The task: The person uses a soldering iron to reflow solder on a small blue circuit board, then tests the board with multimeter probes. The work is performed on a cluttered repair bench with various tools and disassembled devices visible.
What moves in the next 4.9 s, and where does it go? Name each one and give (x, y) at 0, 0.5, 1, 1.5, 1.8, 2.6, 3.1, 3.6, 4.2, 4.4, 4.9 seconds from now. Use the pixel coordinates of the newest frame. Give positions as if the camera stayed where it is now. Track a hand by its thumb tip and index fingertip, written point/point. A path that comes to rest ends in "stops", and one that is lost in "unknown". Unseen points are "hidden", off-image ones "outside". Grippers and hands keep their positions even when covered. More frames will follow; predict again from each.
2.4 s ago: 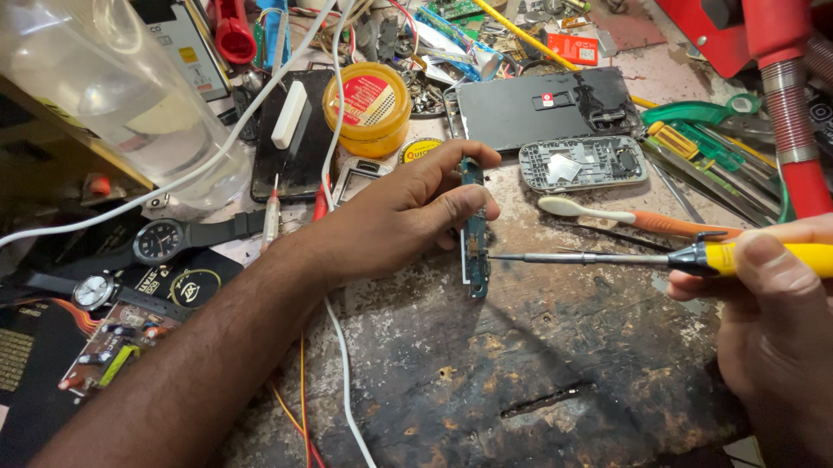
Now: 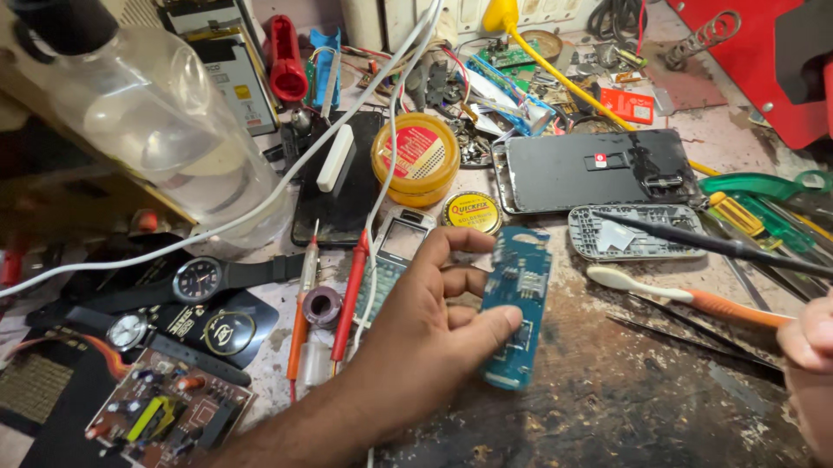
small blue circuit board: (515, 307) (528, 362) (529, 377) (535, 382) stops
yellow-handled soldering iron: hidden hidden hidden (744, 351) (737, 342) (733, 341) (741, 344) (735, 341) stops
left hand: (510, 319)/(501, 254) (546, 390)/(513, 272) (533, 416)/(499, 278) (537, 417)/(484, 275) (544, 413)/(490, 269) (544, 416)/(491, 273) (537, 411)/(490, 275) stops

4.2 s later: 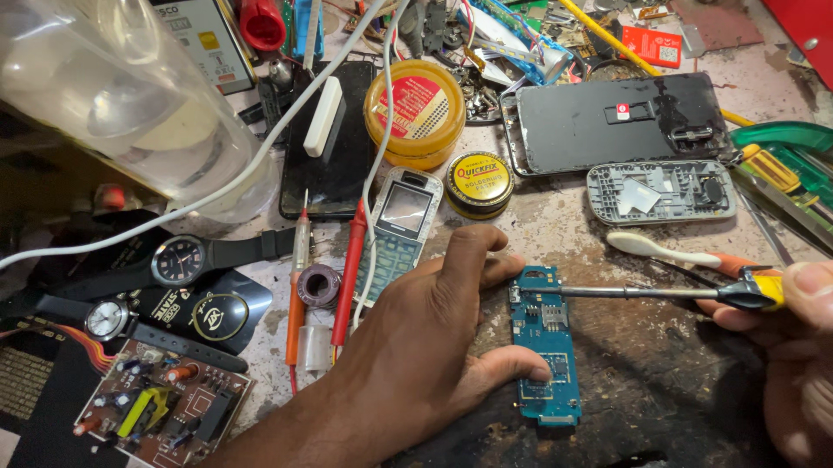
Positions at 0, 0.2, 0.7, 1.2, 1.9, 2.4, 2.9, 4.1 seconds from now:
right hand: (798, 270)/(745, 280) (797, 266)/(738, 273) (796, 265)/(750, 282) (801, 267)/(753, 275) (797, 262)/(755, 285) (795, 263)/(745, 286) (800, 271)/(761, 285) (798, 276)/(771, 300)

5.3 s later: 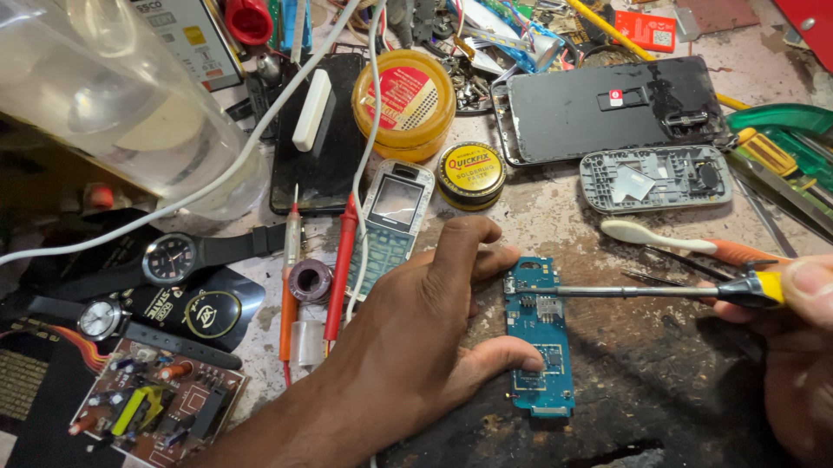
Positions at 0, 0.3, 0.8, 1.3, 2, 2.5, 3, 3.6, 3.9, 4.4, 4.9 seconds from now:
right hand: (798, 264)/(767, 283) (802, 273)/(775, 295) (803, 269)/(765, 293) (804, 270)/(771, 293) (798, 273)/(770, 301) (801, 278)/(775, 301) (798, 273)/(770, 294) (794, 270)/(763, 287) (790, 269)/(764, 280) (794, 266)/(759, 278) (792, 267)/(769, 286)

